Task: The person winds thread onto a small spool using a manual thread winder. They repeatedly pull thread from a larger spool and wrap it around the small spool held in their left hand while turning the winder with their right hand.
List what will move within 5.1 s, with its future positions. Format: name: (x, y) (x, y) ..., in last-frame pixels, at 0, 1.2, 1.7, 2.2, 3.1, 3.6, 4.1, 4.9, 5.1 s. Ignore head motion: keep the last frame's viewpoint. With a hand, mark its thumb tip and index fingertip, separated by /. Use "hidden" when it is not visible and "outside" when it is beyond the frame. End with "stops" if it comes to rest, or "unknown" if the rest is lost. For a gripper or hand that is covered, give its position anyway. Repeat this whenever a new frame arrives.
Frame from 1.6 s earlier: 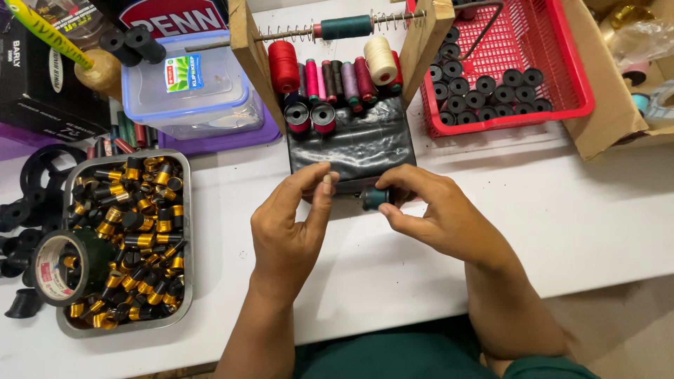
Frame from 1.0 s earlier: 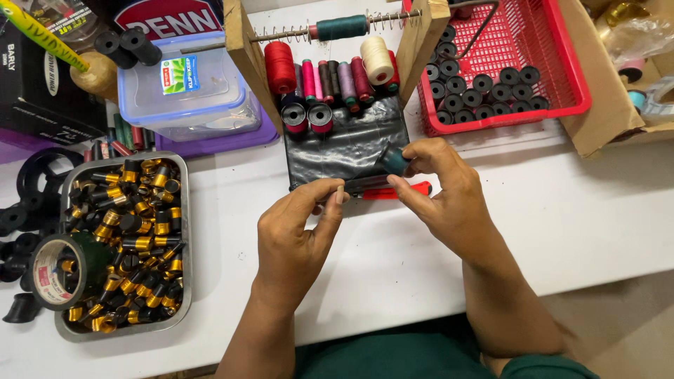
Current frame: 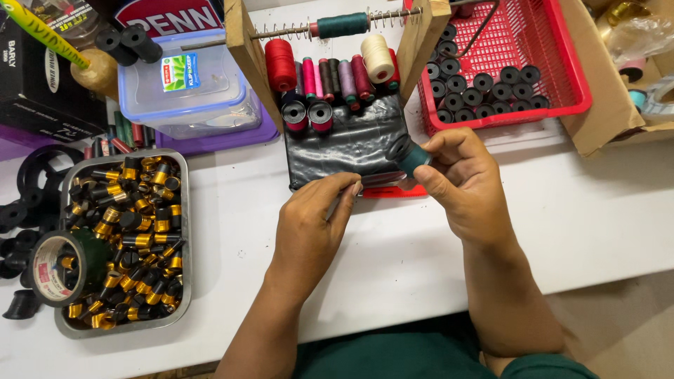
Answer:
small black spool of teal thread: (409, 156) (394, 256) (376, 193) (399, 158) (429, 146) (427, 154) (430, 160) (405, 246) (388, 250)
left hand: (354, 186)/(360, 179) (320, 174)/(327, 148) (325, 183)/(328, 168) (338, 193)/(346, 188) (347, 188)/(351, 182) (357, 189)/(363, 174) (350, 187)/(359, 167) (332, 179)/(345, 158) (310, 171)/(322, 148)
right hand: (415, 169)/(427, 149) (413, 249)/(393, 238) (382, 208)/(380, 177) (395, 174)/(412, 155) (434, 161)/(454, 143) (446, 159)/(446, 148) (454, 159)/(443, 154) (425, 235)/(401, 223) (401, 249)/(386, 235)

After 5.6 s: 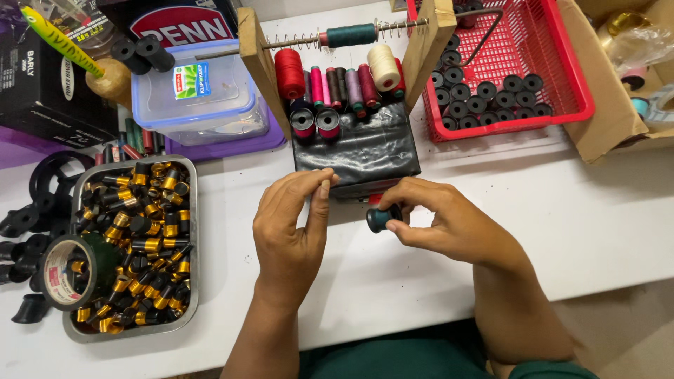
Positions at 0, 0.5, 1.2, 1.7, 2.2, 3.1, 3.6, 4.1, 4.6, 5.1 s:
small black spool of teal thread: (382, 218) (382, 237) (385, 225) (386, 201) (408, 173) (447, 143) (449, 140) (449, 139) (470, 132) (477, 128)
left hand: (323, 185)/(333, 172) (318, 190)/(327, 171) (311, 188)/(317, 181) (316, 216)/(313, 190) (336, 238)/(340, 241) (349, 210)/(354, 218) (336, 201)/(344, 203) (330, 198)/(334, 199) (349, 186)/(347, 190) (357, 191)/(355, 190)
right hand: (389, 224)/(376, 207) (390, 239)/(375, 228) (393, 229)/(378, 214) (392, 215)/(387, 193) (410, 186)/(416, 167) (446, 159)/(471, 147) (448, 158)/(473, 145) (447, 155)/(468, 138) (473, 148)/(496, 130) (468, 147)/(500, 128)

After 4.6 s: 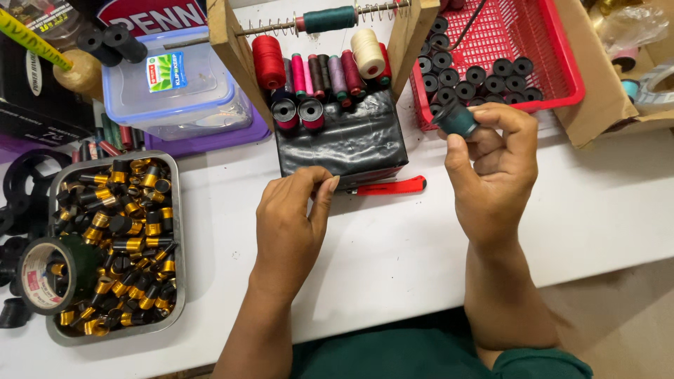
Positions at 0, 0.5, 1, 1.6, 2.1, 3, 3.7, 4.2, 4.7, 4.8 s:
small black spool of teal thread: (455, 119) (462, 115) (455, 118) (443, 127) (424, 146) (357, 237) (379, 160) (390, 151) (397, 146) (398, 146)
left hand: (332, 179)/(331, 182) (341, 184)/(339, 183) (340, 186)/(339, 186) (340, 186)/(337, 187) (336, 185)/(333, 185) (302, 170)/(304, 168) (325, 184)/(327, 182) (330, 185)/(332, 183) stops
right hand: (459, 135)/(482, 117) (454, 136)/(485, 115) (451, 138)/(478, 115) (449, 142)/(466, 119) (448, 151)/(437, 135) (367, 246)/(359, 224) (379, 176)/(390, 156) (385, 166)/(405, 148) (388, 165)/(415, 144) (393, 165)/(416, 144)

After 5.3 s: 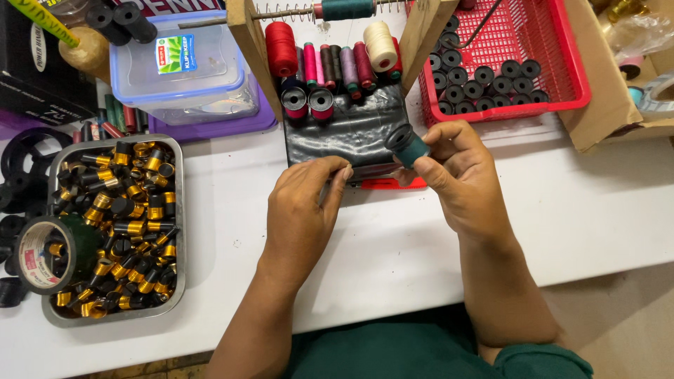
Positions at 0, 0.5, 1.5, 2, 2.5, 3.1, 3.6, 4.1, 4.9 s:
small black spool of teal thread: (408, 146) (407, 155) (390, 267) (375, 180) (404, 145) (404, 143) (412, 138) (434, 129) (436, 126)
left hand: (346, 172)/(347, 168) (350, 174)/(352, 170) (322, 159)/(331, 143) (309, 167)/(316, 160) (321, 173)/(328, 168) (312, 168)/(320, 164) (325, 171)/(330, 167) (345, 174)/(350, 172) (357, 177)/(362, 175)
right hand: (416, 160)/(425, 141) (426, 161)/(420, 145) (408, 267)/(390, 245) (378, 200)/(381, 170) (400, 162)/(420, 145) (406, 157)/(413, 141) (414, 152)/(421, 135) (430, 143)/(452, 123) (436, 146)/(453, 119)

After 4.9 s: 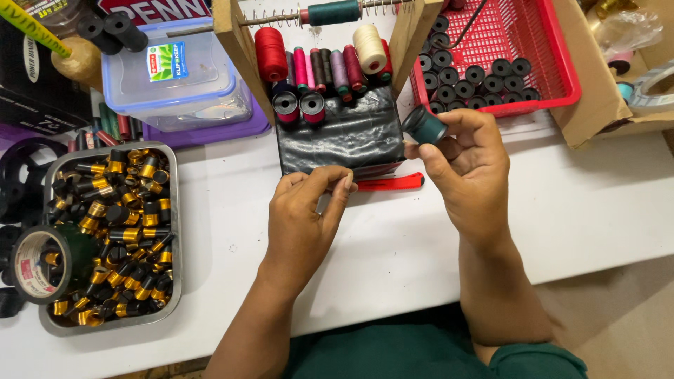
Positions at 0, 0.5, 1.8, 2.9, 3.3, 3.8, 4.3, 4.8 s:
small black spool of teal thread: (424, 126) (414, 141) (373, 252) (378, 154) (372, 159) (401, 143) (413, 141) (415, 144)
left hand: (347, 179)/(352, 176) (350, 180)/(352, 176) (301, 162)/(303, 141) (297, 179)/(303, 175) (281, 173)/(288, 169) (324, 181)/(330, 177) (340, 181)/(344, 177) (351, 183)/(355, 179)
right hand: (425, 147)/(441, 119) (434, 145)/(423, 132) (389, 251)/(369, 233) (386, 167)/(385, 152) (385, 170)/(373, 164) (399, 158)/(413, 139) (414, 161)/(434, 134) (433, 153)/(430, 132)

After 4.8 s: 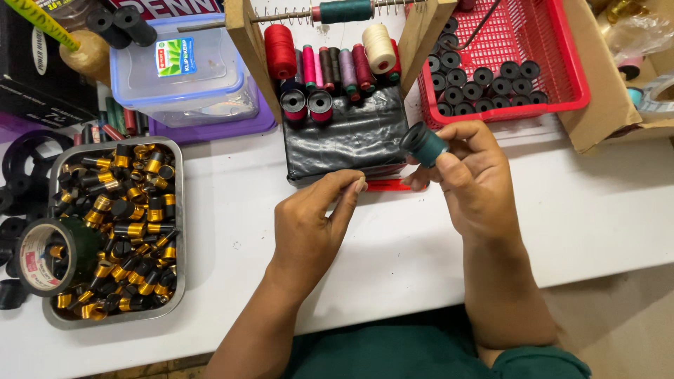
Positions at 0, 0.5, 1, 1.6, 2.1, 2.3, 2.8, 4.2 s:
small black spool of teal thread: (424, 145) (419, 157) (410, 195) (385, 234) (376, 174) (382, 163) (400, 152) (419, 138)
left hand: (359, 183)/(364, 179) (360, 182)/(366, 177) (359, 181)/(365, 174) (303, 164)/(315, 145) (314, 179)/(320, 170) (319, 183)/(326, 175) (336, 186)/(341, 179) (358, 187)/(355, 180)
right hand: (443, 154)/(440, 134) (449, 161)/(426, 149) (437, 190)/(410, 177) (404, 237)/(385, 216) (387, 192)/(381, 165) (390, 184)/(389, 159) (407, 170)/(414, 144) (416, 157)/(434, 127)

